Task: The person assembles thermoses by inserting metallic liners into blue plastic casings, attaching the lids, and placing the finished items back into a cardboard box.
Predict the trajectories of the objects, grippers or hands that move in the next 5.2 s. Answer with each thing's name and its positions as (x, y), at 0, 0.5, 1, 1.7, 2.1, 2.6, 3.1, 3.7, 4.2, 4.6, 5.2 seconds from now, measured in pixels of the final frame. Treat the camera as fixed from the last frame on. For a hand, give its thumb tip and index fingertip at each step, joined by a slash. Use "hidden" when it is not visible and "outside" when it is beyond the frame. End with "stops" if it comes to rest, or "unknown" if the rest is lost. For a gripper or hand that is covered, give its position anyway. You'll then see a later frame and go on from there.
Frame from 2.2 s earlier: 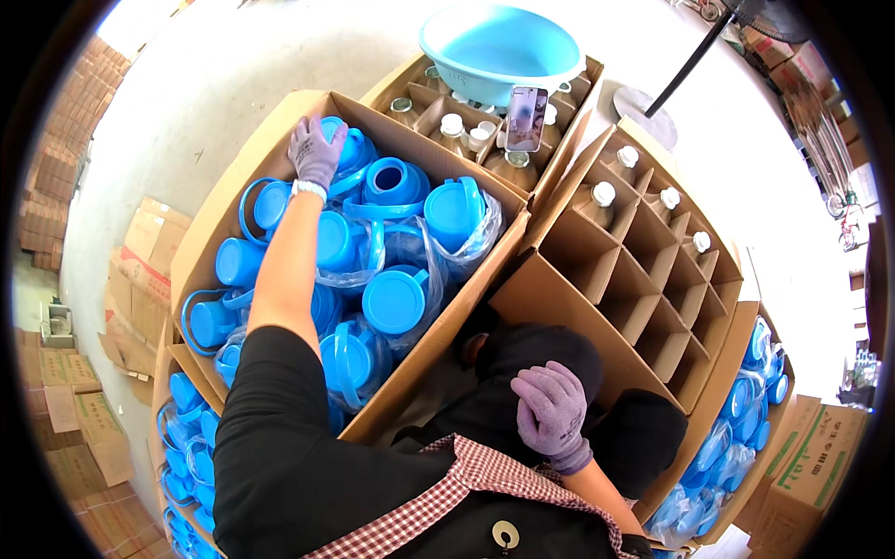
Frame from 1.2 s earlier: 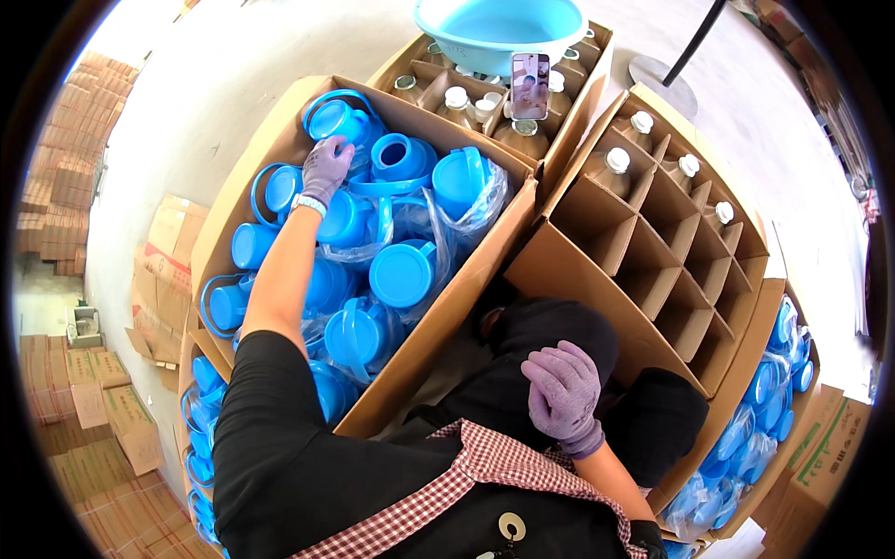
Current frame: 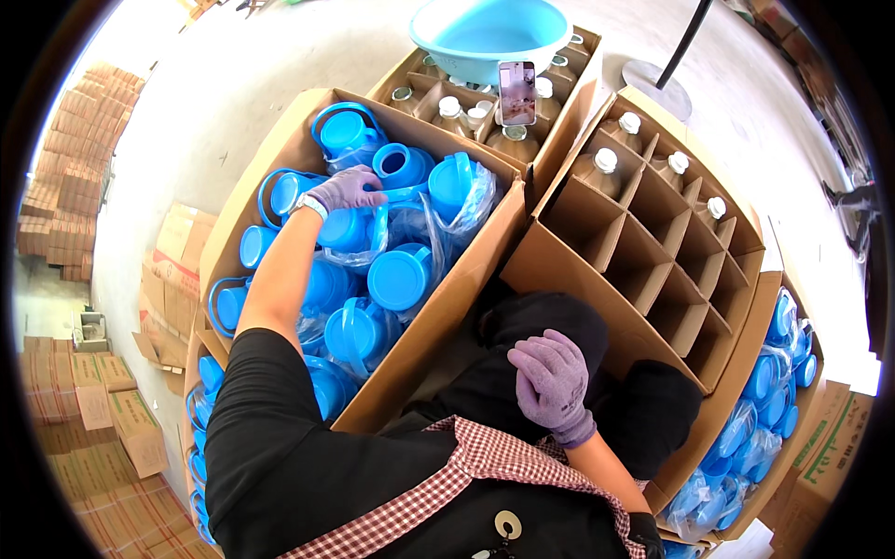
blue thermos casing in plastic wrap: (400, 193) (388, 182) (378, 179) outside (575, 518) (531, 493) (567, 434) (629, 426) (628, 386) stops
blue thermos shoulder with spout: (400, 166) (371, 155) (358, 150) outside (530, 501) (423, 487) (609, 331) (712, 369) (707, 330) (691, 318) (698, 317)
left hand: (388, 202)/(383, 188) (354, 162)/(345, 160) (340, 171)/(327, 173) unknown
right hand: (526, 368)/(515, 356) (500, 344)/(494, 321) (372, 204)/(391, 192) outside outside (565, 493)/(541, 422) (652, 484)/(658, 401) (685, 484)/(739, 459) (658, 418)/(704, 376) (697, 377)/(697, 355) (717, 374)/(709, 341)

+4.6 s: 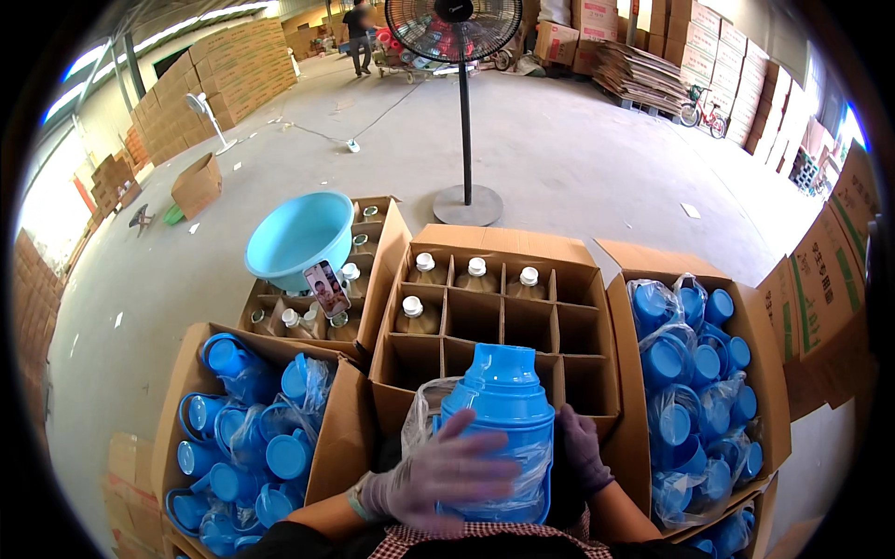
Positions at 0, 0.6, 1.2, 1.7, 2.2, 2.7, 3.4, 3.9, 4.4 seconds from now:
blue thermos casing in plastic wrap: (496, 468) (491, 469) (489, 471) (489, 469) (511, 463) (495, 471) (477, 475) stops
blue thermos shoulder with spout: (499, 386) (496, 382) (495, 383) (492, 381) (488, 384) (481, 371) (434, 325) (383, 319) (368, 354)
silver liner with white stopper: (527, 286) (527, 286) (527, 286) (527, 286) (527, 286) (527, 286) (522, 285) (565, 228) (510, 312)
left hand: (454, 496)/(483, 429) (441, 489)/(474, 420) (426, 492)/(472, 423) (431, 450)/(456, 394) (440, 437)/(455, 382) (448, 349)/(465, 340) (393, 321)/(428, 307) (359, 298)/(390, 281) (381, 312)/(417, 320)
right hand: (550, 420)/(546, 404) (549, 408)/(537, 388) (552, 411)/(542, 398) (547, 423)/(534, 393) (566, 401)/(547, 377) (542, 392)/(522, 353) (515, 287)/(528, 266) (604, 133)/(612, 100) (524, 135)/(522, 148)

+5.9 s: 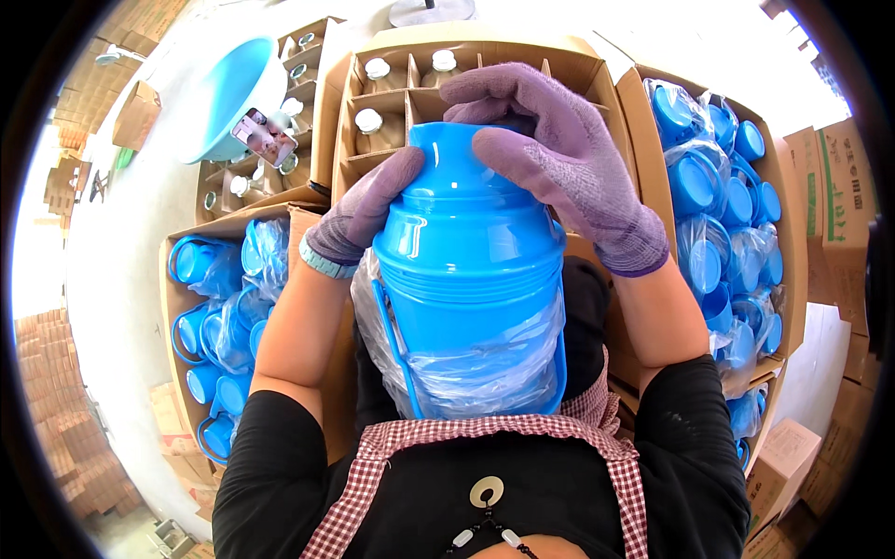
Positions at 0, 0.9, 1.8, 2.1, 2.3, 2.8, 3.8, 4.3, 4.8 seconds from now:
blue thermos casing in plastic wrap: (473, 342) (474, 342) (481, 338) (495, 341) (495, 334) (521, 322) (464, 465) (476, 438) (477, 447)
blue thermos shoulder with spout: (466, 203) (472, 204) (473, 201) (478, 208) (474, 197) (524, 210) (499, 548) (510, 534) outside
left hand: (409, 144)/(459, 146) (414, 175)/(457, 160) (387, 222)/(416, 216) (443, 287)/(439, 255) (444, 267)/(436, 239) (483, 167)/(523, 177) (479, 550)/(456, 447) outside/(445, 474) outside/(448, 477)
right hand: (467, 154)/(455, 102) (475, 249)/(469, 109) (503, 311)/(491, 265) (557, 236)/(547, 223) (556, 244)/(545, 225) (499, 203)/(433, 136) outside (530, 537)/(541, 488) outside

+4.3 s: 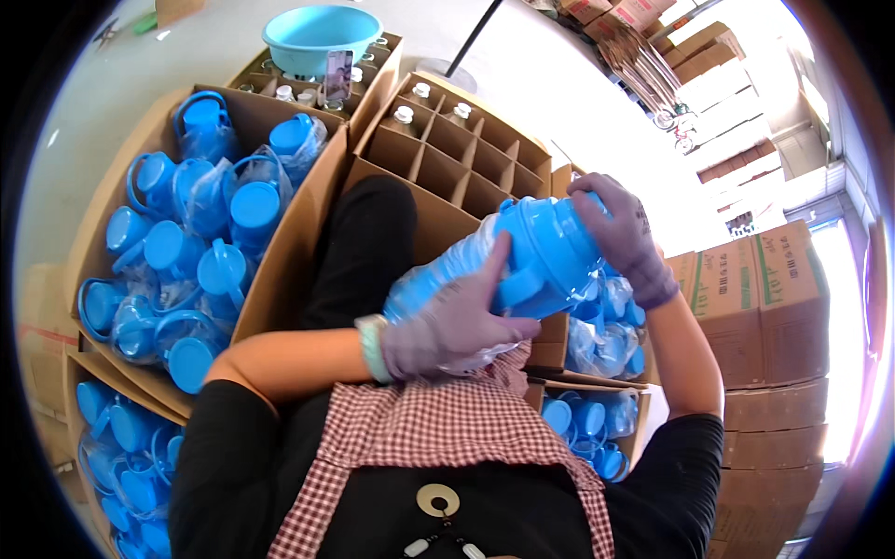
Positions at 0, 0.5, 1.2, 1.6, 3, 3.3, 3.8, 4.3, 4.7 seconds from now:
blue thermos casing in plastic wrap: (468, 286) (464, 300) (469, 302) (480, 293) (453, 247) (407, 229) (356, 172) (227, 131) (233, 140)
blue thermos shoulder with spout: (557, 247) (550, 285) (527, 323) (553, 317) (315, 126) (283, 106) (436, 115) (252, 126) (233, 109)
silver liner with white stopper: hidden hidden (569, 338) (593, 320) hidden hidden (508, 79) (268, 125) (232, 90)
left hand: (522, 338)/(503, 235) (489, 341)/(502, 241) (438, 365)/(472, 249) (464, 351)/(462, 238) (281, 210)/(355, 190) (233, 202)/(296, 190) (262, 119)/(292, 74) (193, 126)/(197, 107) (186, 113)/(192, 117)
right hand: (577, 221)/(576, 196) (571, 280)/(567, 248) (540, 404)/(580, 235) (584, 385)/(658, 225) (496, 296)/(495, 262) (512, 274)/(498, 254) (489, 132)/(457, 109) (286, 103)/(271, 78) (248, 78)/(240, 75)

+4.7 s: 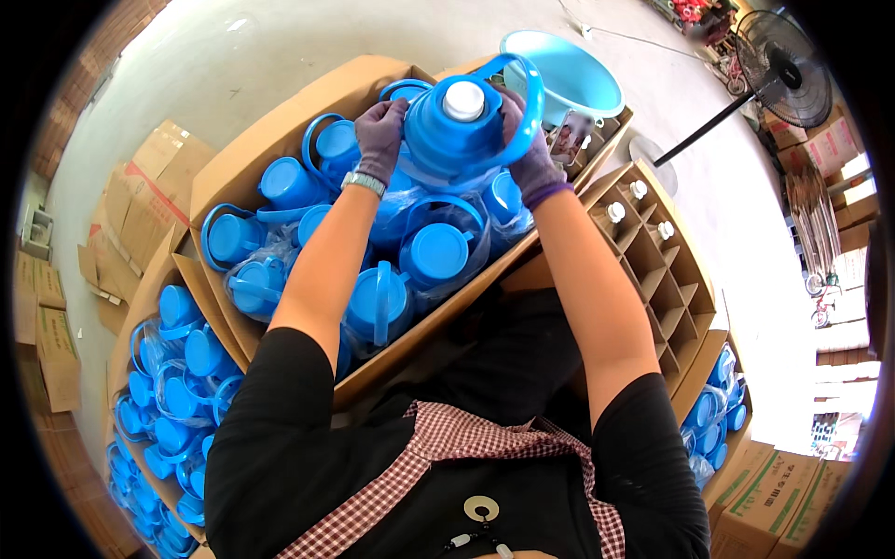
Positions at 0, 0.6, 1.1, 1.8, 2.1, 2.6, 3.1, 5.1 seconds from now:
blue thermos shoulder with spout: (459, 123) (445, 155) stops
silver liner with white stopper: (464, 101) (447, 143) stops
blue thermos casing in plastic wrap: (396, 205) (396, 205) (390, 208) (398, 197) (399, 201) (443, 190) (729, 467) (626, 384)
blue cup lid: hidden hidden (394, 185) (385, 173) (385, 179) (418, 87) hidden (691, 280)
left hand: (402, 98)/(409, 105) (420, 131)/(415, 119) (391, 216)/(390, 161) (383, 184)/(376, 148) (391, 195)/(363, 166) (390, 103)/(405, 82) unknown
right hand: (491, 105)/(481, 93) (465, 249)/(457, 235) (467, 259)/(458, 245) (468, 253)/(456, 241) (467, 250)/(456, 239) (506, 268)/(499, 250) (693, 414)/(725, 362) (692, 385)/(706, 348)

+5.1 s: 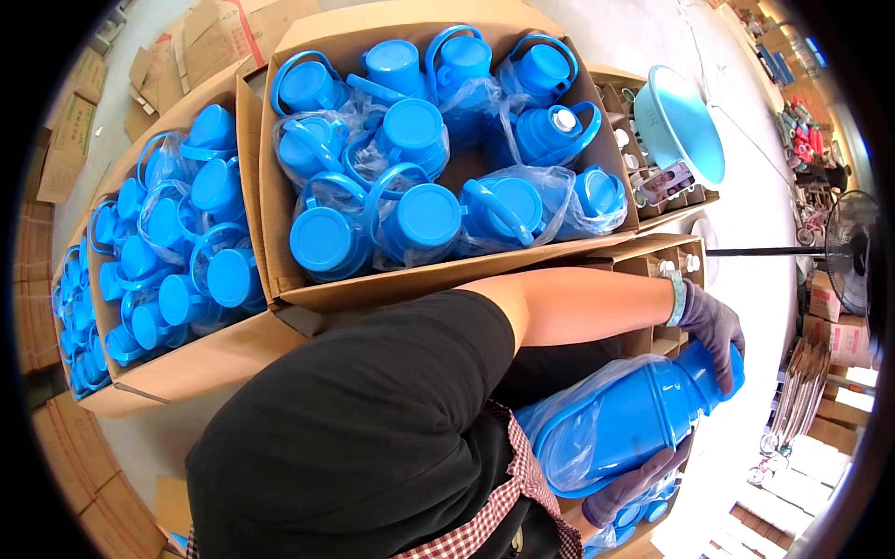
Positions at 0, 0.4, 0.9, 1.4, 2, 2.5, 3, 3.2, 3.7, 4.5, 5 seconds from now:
blue cup lid: (713, 368) (671, 109) (563, 107) (576, 112) (544, 104) (534, 69) (584, 89) (584, 89) (588, 96) (588, 124) (588, 124)
left hand: (725, 395)/(734, 366) (672, 131)/(662, 106) (572, 121)/(578, 100) (615, 160)/(599, 116) (587, 117)/(563, 95) (535, 69)/(531, 58) (580, 136)/(556, 105) (600, 118)/(559, 88) (590, 109)/(591, 66) (541, 126)/(545, 111) (568, 143)/(571, 123)

